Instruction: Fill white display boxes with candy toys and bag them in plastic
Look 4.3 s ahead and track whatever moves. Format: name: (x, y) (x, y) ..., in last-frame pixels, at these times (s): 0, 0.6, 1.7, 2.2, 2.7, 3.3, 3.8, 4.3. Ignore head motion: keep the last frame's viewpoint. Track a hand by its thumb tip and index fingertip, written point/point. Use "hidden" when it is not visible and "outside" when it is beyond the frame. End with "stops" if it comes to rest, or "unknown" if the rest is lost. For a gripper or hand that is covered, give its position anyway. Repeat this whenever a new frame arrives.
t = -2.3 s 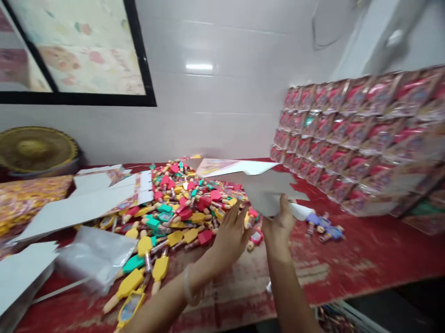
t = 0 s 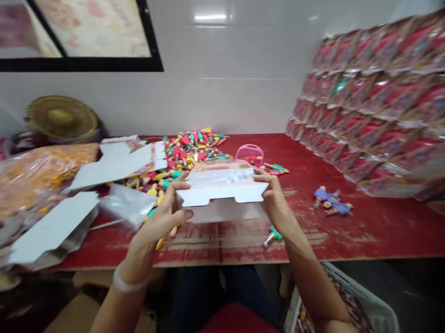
white display box: (222, 191) (221, 184) (203, 191) (222, 176) (222, 176) (214, 184) (219, 180) (219, 180)
brown cardboard insert: hidden hidden hidden hidden hidden (156, 227) (226, 255) (228, 266)
left hand: (194, 206)/(190, 187) (198, 197)/(184, 187) (212, 217)/(188, 187) (230, 242)/(227, 233) (96, 218)/(90, 215) (119, 249)/(123, 244) (223, 248)/(222, 258) (210, 260)/(199, 247)
right hand: (268, 192)/(253, 178) (243, 196)/(252, 183) (228, 217)/(231, 216) (241, 226)/(239, 221) (213, 233)/(215, 224) (202, 235)/(206, 223) (230, 243)/(219, 240) (244, 244)/(246, 224)

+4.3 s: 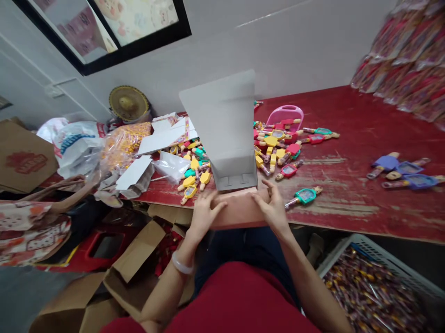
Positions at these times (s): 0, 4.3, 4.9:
brown cardboard insert: (239, 208) (233, 178) (233, 178)

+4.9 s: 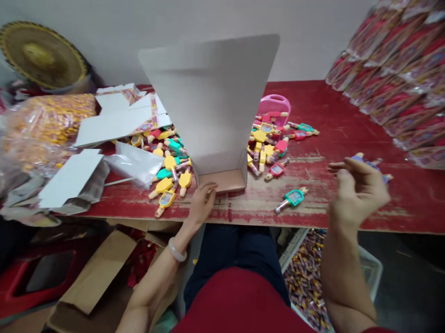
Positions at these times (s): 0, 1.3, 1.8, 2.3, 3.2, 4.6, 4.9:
white display box: (217, 125) hidden (225, 139) (217, 139) (224, 129) hidden (215, 131)
yellow candy toy: hidden (209, 175) (202, 166) (204, 165) (204, 167) hidden (203, 174)
yellow candy toy: hidden hidden hidden hidden (220, 175) hidden (206, 179)
yellow candy toy: hidden hidden hidden hidden hidden (248, 168) (225, 181)
right hand: (344, 168)/(348, 159) (216, 174)/(215, 177) (206, 167)/(202, 165) (260, 145)/(264, 144) (210, 177)/(218, 175) (253, 166)/(244, 165) (217, 185)/(227, 173)

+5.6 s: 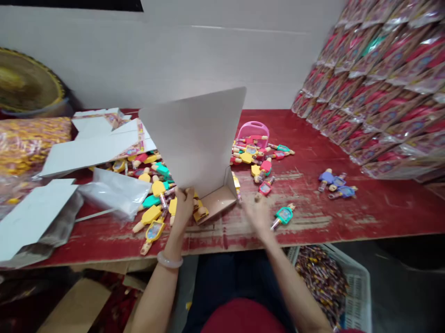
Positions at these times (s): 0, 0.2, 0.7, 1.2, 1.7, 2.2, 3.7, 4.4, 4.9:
white display box: (198, 157) (199, 161) (200, 154) (195, 158) (194, 160) (198, 157) (164, 162) (205, 157) (205, 161)
green candy toy: (284, 216) (279, 220) (210, 190) (205, 191) stops
green candy toy: (263, 173) (263, 173) (263, 173) (263, 173) (258, 173) (259, 174) (207, 198) stops
green candy toy: (283, 148) (283, 148) (283, 148) (283, 148) (283, 148) (283, 148) (274, 167) (217, 211) (208, 203)
left hand: (192, 188)/(185, 188) (193, 188)/(180, 183) (194, 191)/(178, 184) (194, 191)/(178, 184) (192, 191)/(177, 184) (193, 191)/(177, 184) (188, 190)/(178, 190) (194, 186)/(183, 178) unknown
right hand: (244, 204)/(253, 199) (277, 207)/(284, 209) (207, 191)/(215, 187) (215, 189)/(216, 183) (257, 170)/(262, 172) (253, 176)/(262, 170) (277, 169)/(280, 169) (227, 215)/(219, 216) (215, 200)/(210, 191)

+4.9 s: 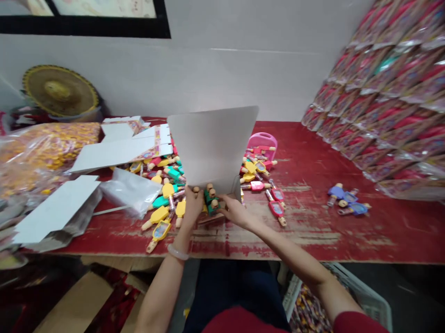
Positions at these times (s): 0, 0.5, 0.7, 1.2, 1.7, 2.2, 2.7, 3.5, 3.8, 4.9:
white display box: (214, 168) (214, 173) (213, 173) (215, 171) (211, 166) (209, 165) (210, 170) (209, 164) (205, 159) (203, 166)
green candy toy: (214, 207) (219, 220) (219, 220) (219, 220) (219, 220) (219, 220) (219, 220) (219, 220) (219, 220) hidden
red candy toy: (277, 195) (283, 200) (291, 203) (227, 207) (223, 202) (222, 203) (222, 200) (222, 200) (222, 200) hidden
red candy toy: (276, 209) (276, 209) (276, 209) (276, 209) (276, 209) (276, 209) (276, 215) (225, 205) (224, 210) hidden
red candy toy: (257, 186) (257, 186) (257, 186) (257, 186) (257, 186) (257, 186) (257, 186) (257, 186) (257, 186) (242, 209)
right hand: (221, 205)/(217, 196) (285, 204)/(285, 208) (297, 203)/(297, 202) (236, 206)/(231, 206) (226, 204)/(225, 202) (222, 202)/(223, 200) (282, 222)/(284, 225) (234, 204)/(225, 198) (237, 210)/(229, 211) (249, 210)/(247, 206)

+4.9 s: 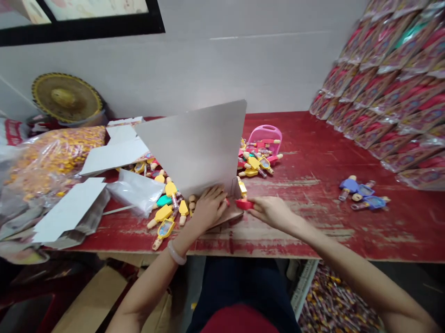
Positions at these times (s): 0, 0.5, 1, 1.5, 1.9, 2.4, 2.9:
white display box: (202, 162) (194, 161) (190, 157) (190, 160) (188, 162) (191, 160) (182, 158)
red candy toy: (244, 204) (228, 193) hidden hidden hidden hidden hidden
red candy toy: hidden hidden hidden (239, 156) (237, 158) (234, 192) hidden
left hand: (227, 199)/(229, 193) (222, 199)/(224, 192) (221, 199)/(222, 195) (220, 203)/(221, 198) (219, 202)/(221, 197) (234, 198)/(236, 179) (240, 191)/(238, 193)
right hand: (251, 206)/(250, 201) (232, 195)/(234, 195) (230, 192)/(229, 189) (239, 163)/(239, 162) (241, 168)/(241, 169) (234, 205)/(229, 203) (298, 195)/(295, 190)

